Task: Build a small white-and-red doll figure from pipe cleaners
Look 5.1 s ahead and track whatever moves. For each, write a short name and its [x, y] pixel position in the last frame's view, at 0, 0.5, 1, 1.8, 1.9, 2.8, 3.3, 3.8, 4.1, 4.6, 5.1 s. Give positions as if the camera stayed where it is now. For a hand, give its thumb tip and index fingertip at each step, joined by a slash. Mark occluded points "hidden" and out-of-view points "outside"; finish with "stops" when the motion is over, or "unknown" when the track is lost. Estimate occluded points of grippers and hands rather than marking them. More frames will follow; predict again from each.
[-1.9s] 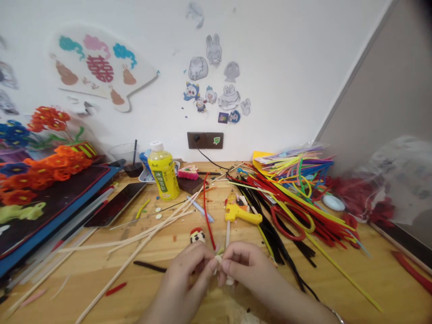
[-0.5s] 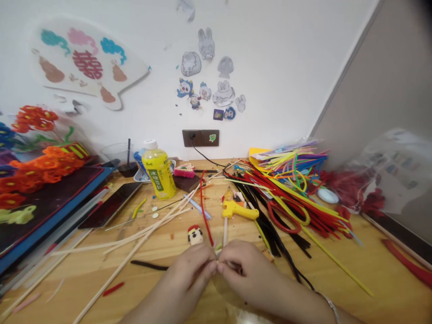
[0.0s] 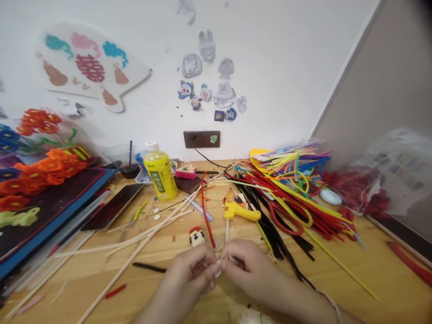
left hand: [224, 263]/[214, 275] [221, 262]/[216, 284] [221, 255]/[212, 276] [221, 258]/[212, 286] [221, 257]/[213, 288] [218, 262]/[214, 293] [221, 265]/[216, 291] [217, 259]/[210, 287] [220, 259]/[214, 284] [221, 264]/[215, 291] [214, 266]/[215, 285]
right hand: [222, 262]/[229, 276] [223, 266]/[228, 282] [215, 266]/[221, 277] [219, 261]/[223, 276] [219, 261]/[222, 276] [222, 263]/[223, 281] [221, 262]/[224, 278] [225, 266]/[218, 275] [221, 275]/[219, 278] [227, 271]/[220, 269] [219, 259]/[219, 270]

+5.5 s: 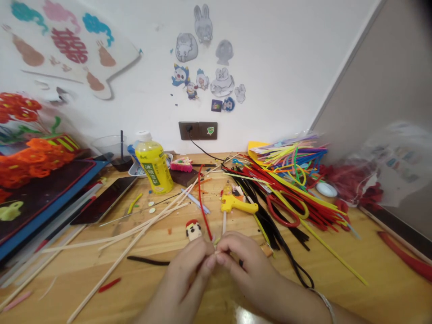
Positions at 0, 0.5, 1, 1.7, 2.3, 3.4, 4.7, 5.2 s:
small folded cream pipe cleaner: [216, 253] [213, 254] [216, 256] [219, 259] [218, 258] [201, 231] [248, 153] hidden
red-handled scissors: [279, 206] [279, 206] [279, 206] [279, 206] [279, 206] [279, 204] [312, 189] [305, 189]
long red pipe cleaner: hidden hidden hidden hidden hidden hidden [253, 187] [262, 186]
left hand: [217, 256]/[220, 271] [211, 244]/[209, 262] [215, 256]/[215, 277] [234, 265]/[219, 277] [224, 265]/[214, 274] [203, 232]/[198, 232] [247, 148]/[243, 147] [261, 157]/[257, 155]
right hand: [216, 255]/[218, 267] [212, 271]/[208, 263] [218, 264]/[215, 273] [221, 247]/[223, 262] [226, 245]/[223, 259] [278, 203]/[277, 193] [294, 188]/[280, 192] [290, 181]/[279, 187]

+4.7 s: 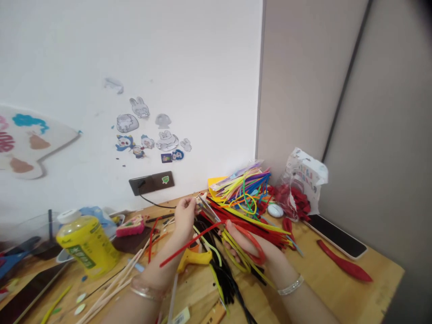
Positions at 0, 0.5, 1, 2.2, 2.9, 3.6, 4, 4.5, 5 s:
small folded cream pipe cleaner: [198, 201] hidden hidden [166, 317] outside outside stops
red-handled scissors: [233, 234] [232, 233] [231, 234] [234, 246] stops
pale cream lighter: [181, 317] [181, 317] [181, 317] [181, 317] [181, 317] outside [173, 298] outside outside
long red pipe cleaner: [191, 243] [203, 237] [212, 249] stops
left hand: [196, 196]/[195, 193] [211, 201]/[209, 198] unknown
right hand: [227, 233]/[218, 240] [225, 225]/[218, 234] [225, 232]/[231, 228] [171, 313]/[176, 323] outside outside [162, 310]/[150, 311] outside outside

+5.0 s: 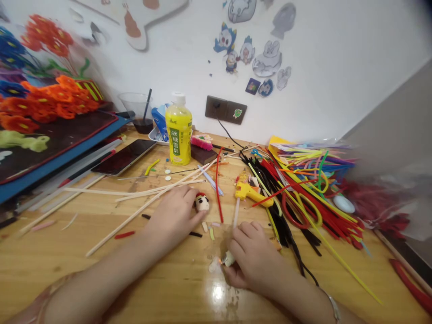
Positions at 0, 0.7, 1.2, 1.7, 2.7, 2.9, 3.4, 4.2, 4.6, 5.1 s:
small folded cream pipe cleaner: [213, 265] [213, 265] [213, 265] [219, 253] [231, 228] [232, 226] [231, 228] [232, 237] [231, 228] [233, 232]
pale cream lighter: [229, 258] [229, 257] [238, 243] [251, 230] [237, 236] [236, 235] [236, 233] [240, 235] [245, 229] [245, 234]
left hand: [205, 208]/[200, 197] [201, 203]/[197, 194] [204, 216]/[206, 208] [216, 252]/[218, 260] [227, 228]/[221, 247] [228, 228]/[221, 247] [226, 229]/[219, 249] [227, 234]/[216, 254] [227, 228]/[219, 246] [233, 239]/[229, 251]
right hand: [224, 261]/[232, 256] [226, 258]/[232, 255] [231, 249]/[235, 240] [244, 241]/[247, 234] [242, 233]/[245, 248] [241, 235]/[243, 249] [241, 232]/[244, 246] [240, 236]/[246, 248] [233, 238]/[237, 236] [231, 237]/[233, 239]

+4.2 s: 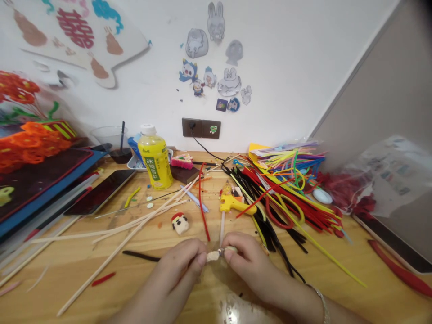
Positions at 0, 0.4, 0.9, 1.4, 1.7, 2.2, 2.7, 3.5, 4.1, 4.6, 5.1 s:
small folded cream pipe cleaner: [213, 257] [210, 247] [214, 251] [210, 256] [207, 244] stops
pale cream lighter: [227, 251] [230, 244] [231, 250] [227, 248] [220, 252] [219, 250] [217, 253] [215, 255] [215, 256] [218, 254] [216, 248]
left hand: [208, 255]/[200, 278] [207, 248]/[202, 269] [215, 258]/[214, 272] [212, 254]/[206, 268] [208, 245]/[202, 255] stops
right hand: [224, 253]/[231, 264] [214, 258]/[221, 254] [213, 257]/[217, 257] [212, 256]/[218, 259] [219, 249]/[226, 264] [219, 248]/[228, 264] [219, 252]/[224, 265] [216, 256]/[222, 266] [218, 256]/[224, 268] [221, 253]/[228, 267] [219, 245]/[225, 262]

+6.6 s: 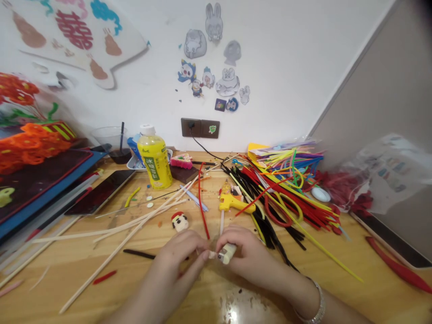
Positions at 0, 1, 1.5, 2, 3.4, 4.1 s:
small folded cream pipe cleaner: [211, 255] [209, 242] [209, 242] [210, 242] [210, 245] [218, 235]
pale cream lighter: [227, 252] [218, 247] [218, 245] [216, 247] hidden [226, 251]
left hand: [210, 251]/[210, 262] [204, 249]/[206, 255] [204, 250]/[206, 254] [205, 251]/[209, 254] [211, 248]/[206, 261] [188, 228]/[184, 216]
right hand: [220, 257]/[216, 260] [220, 247]/[223, 261] [220, 245]/[225, 259] [218, 246]/[225, 260] [211, 244]/[215, 251] [218, 235]/[222, 241]

